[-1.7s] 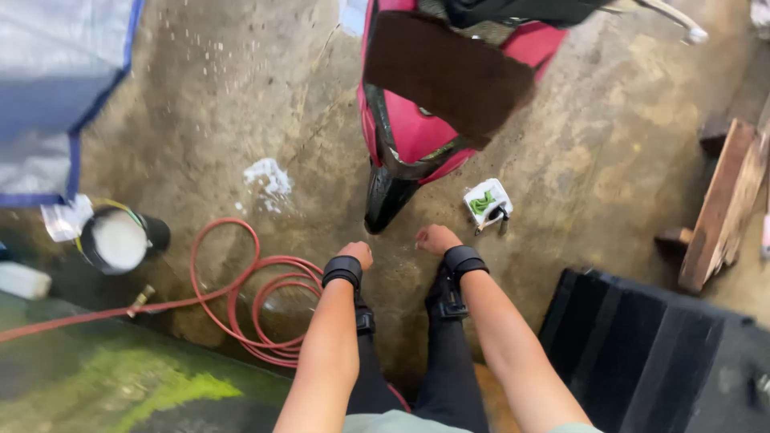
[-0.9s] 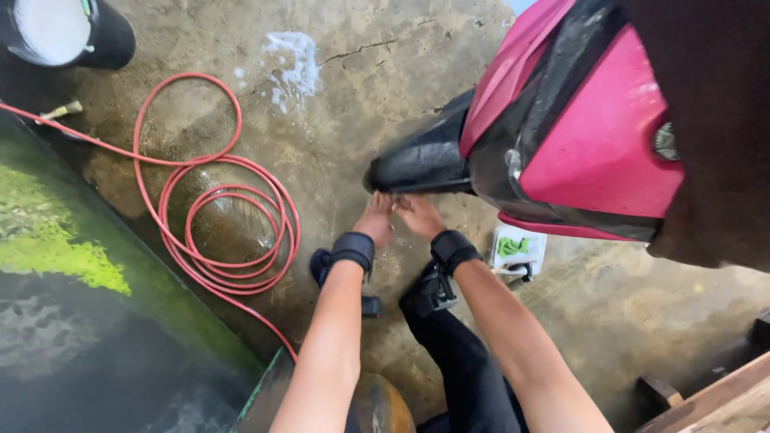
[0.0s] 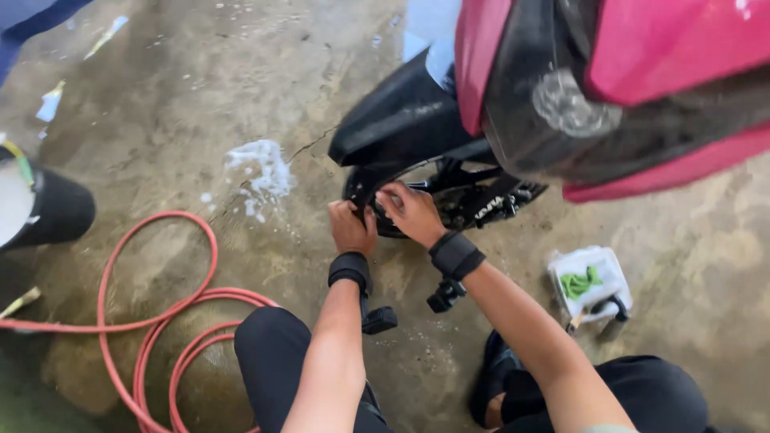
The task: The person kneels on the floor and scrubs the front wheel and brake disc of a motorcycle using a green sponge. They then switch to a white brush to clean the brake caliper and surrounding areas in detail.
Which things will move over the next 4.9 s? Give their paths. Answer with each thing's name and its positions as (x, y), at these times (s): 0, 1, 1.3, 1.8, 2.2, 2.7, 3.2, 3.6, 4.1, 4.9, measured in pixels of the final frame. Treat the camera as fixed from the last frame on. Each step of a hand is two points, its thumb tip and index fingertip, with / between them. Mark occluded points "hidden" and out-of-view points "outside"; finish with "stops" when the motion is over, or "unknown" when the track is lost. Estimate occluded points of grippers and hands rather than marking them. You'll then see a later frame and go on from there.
green sponge: (580, 283) (580, 283) (580, 283) (580, 283) (580, 283) (580, 283) (580, 262) (593, 255) (586, 247) (580, 227)
white plastic tub: (590, 286) (590, 286) (590, 286) (590, 286) (583, 260) (564, 253) (574, 269) stops
left hand: (370, 208)/(356, 206) (380, 223)/(372, 210) (457, 251)/(457, 239) (534, 260)/(536, 257) (537, 270)/(549, 260) (513, 252)/(521, 245) (573, 249)/(576, 242) (589, 241)/(590, 234) (566, 249)/(588, 215) (549, 227)/(559, 204)
right hand: (381, 198)/(384, 193) (373, 212)/(366, 210) (443, 258)/(437, 255) (594, 252)/(595, 249) (594, 289)/(606, 279) (574, 266)/(585, 261) (555, 269)/(566, 237) (584, 243)/(580, 228) (584, 231)/(579, 219) (571, 215)/(573, 206)

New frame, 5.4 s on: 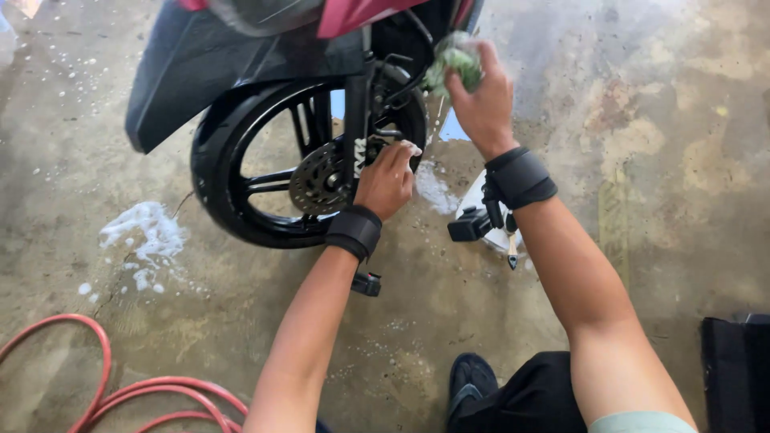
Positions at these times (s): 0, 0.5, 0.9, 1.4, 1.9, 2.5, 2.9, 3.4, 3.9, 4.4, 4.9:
green sponge: (454, 66) (373, 7) (318, 10) (297, 37) (316, 12) (340, 44) (334, 83) (353, 59) (359, 38) (316, 61) (232, 67)
left hand: (406, 168)/(414, 148) (346, 142)/(355, 132) (334, 141)/(339, 136) (337, 139)/(342, 134) (346, 136)/(352, 131) (354, 139)/(357, 132) (355, 141)/(359, 125) (351, 137)/(358, 120) (354, 135)/(356, 96) (352, 144)/(336, 101) (343, 156)/(339, 119)
right hand: (451, 69)/(465, 50) (409, 8)/outside (379, 23)/outside (384, 71)/(378, 35) (379, 12)/outside (386, 75)/(375, 30) (384, 119)/(360, 86) (397, 75)/(390, 45) (395, 87)/(392, 56) (377, 107)/(369, 77) (359, 106)/(332, 79)

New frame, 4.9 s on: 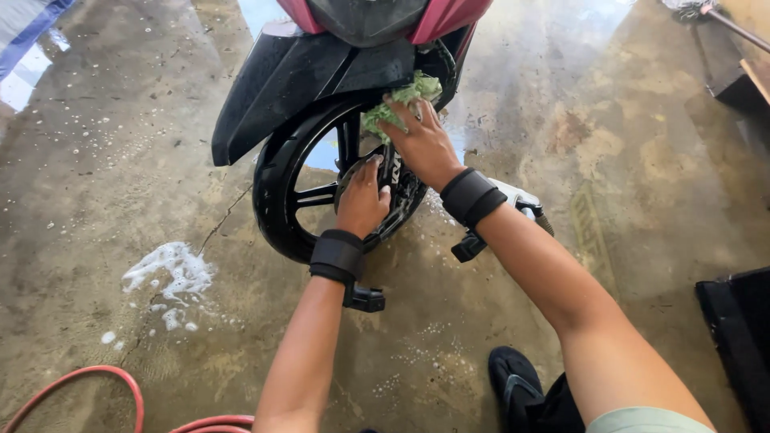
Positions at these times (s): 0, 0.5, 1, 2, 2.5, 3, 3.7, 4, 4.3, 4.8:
green sponge: (402, 103) (389, 171) (413, 114) (419, 158) (421, 142) (413, 144) (430, 151) (427, 152) (422, 151) (468, 85)
left hand: (384, 187)/(378, 155) (368, 197)/(362, 166) (390, 177)/(382, 147) (404, 162)/(397, 141) (395, 175)/(389, 149) (399, 176)/(389, 157) (399, 176)/(391, 159) (400, 177)/(392, 159) (398, 176)/(391, 158) (400, 170)/(393, 146)
right hand: (404, 141)/(380, 121) (401, 201)/(388, 195) (412, 141)/(403, 126) (424, 188)/(417, 172) (422, 150)/(418, 130) (422, 135)/(415, 133) (444, 159)/(442, 142) (427, 172)/(429, 156) (427, 167)/(429, 149) (473, 95)/(482, 84)

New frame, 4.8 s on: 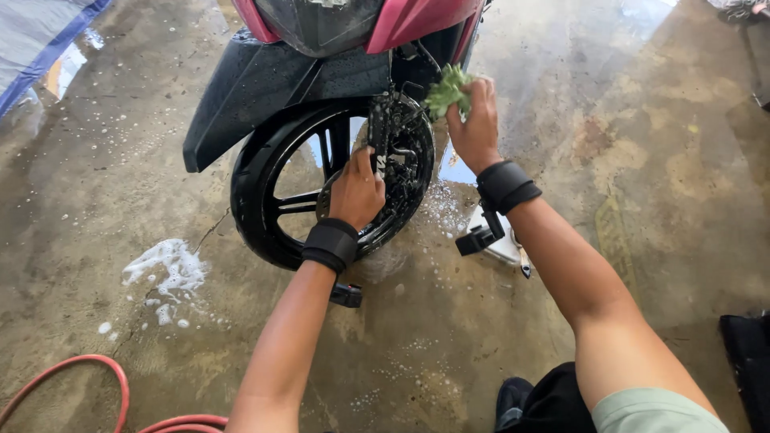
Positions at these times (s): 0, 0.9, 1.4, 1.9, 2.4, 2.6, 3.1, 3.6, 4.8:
green sponge: (449, 91) (434, 99) (400, 61) (423, 67) (413, 109) (415, 105) (405, 90) (409, 109) (421, 115)
left hand: (377, 177)/(369, 152) (375, 169)/(367, 139) (372, 167)/(370, 137) (371, 166)/(370, 136) (373, 171)/(368, 138) (373, 168)/(368, 138) (372, 166)/(371, 137) stops
right hand: (455, 102)/(463, 90) (441, 107)/(446, 91) (406, 59)/(407, 38) (435, 92)/(428, 69) (423, 129)/(411, 102) (427, 123)/(417, 98) (391, 118)/(394, 87) (411, 137)/(410, 120) (422, 115)/(430, 108)

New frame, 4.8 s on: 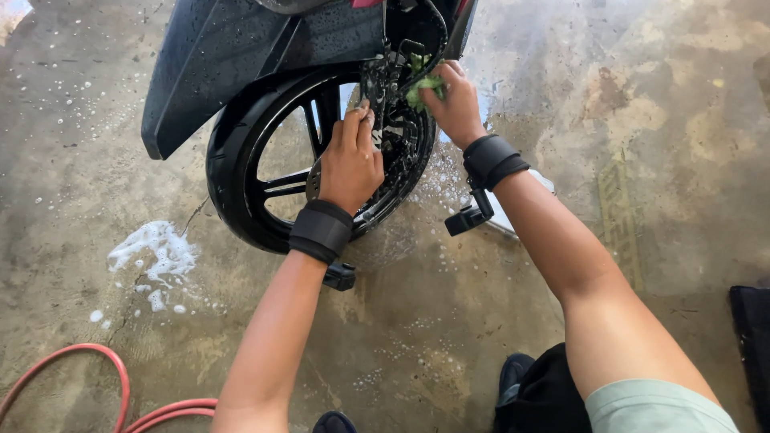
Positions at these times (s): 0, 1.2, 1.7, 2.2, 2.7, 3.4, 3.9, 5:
green sponge: (422, 87) (412, 107) (409, 107) (405, 109) (402, 116) (400, 120) (397, 109) (394, 162)
right hand: (424, 87)/(433, 77) (411, 107)/(418, 92) (416, 100)/(421, 83) (409, 122)/(414, 97) (412, 133)/(407, 106) (405, 141)/(400, 118) (398, 114)/(394, 91) (404, 185)/(391, 153)

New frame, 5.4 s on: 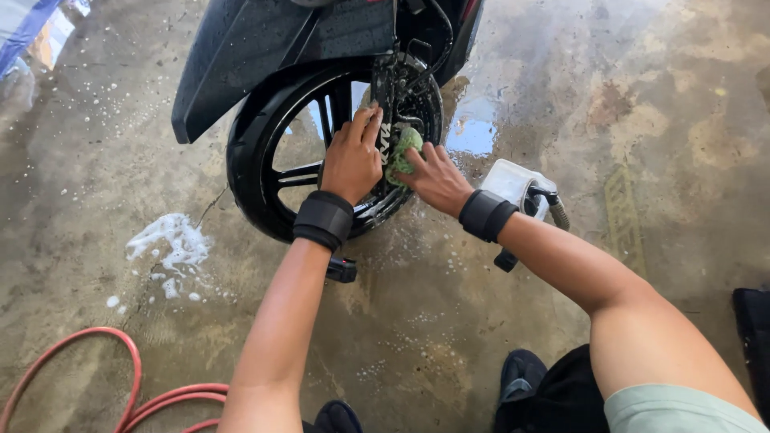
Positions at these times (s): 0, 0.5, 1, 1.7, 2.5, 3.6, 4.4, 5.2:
green sponge: (403, 154) (401, 149) (404, 152) (379, 184) (375, 92) (375, 165) (404, 92) (404, 55)
left hand: (372, 152)/(379, 111) (371, 150)/(379, 113) (365, 154)/(376, 114) (360, 162)/(366, 119) (357, 159)/(360, 124) (353, 157)/(356, 154) (354, 156)/(359, 149) (357, 154)/(360, 147)
right hand: (414, 179)/(393, 172) (408, 166)/(401, 154) (411, 184)/(415, 176) (391, 203)/(383, 192) (381, 116)/(372, 91) (395, 179)/(390, 173) (416, 115)/(395, 87) (422, 41)/(416, 23)

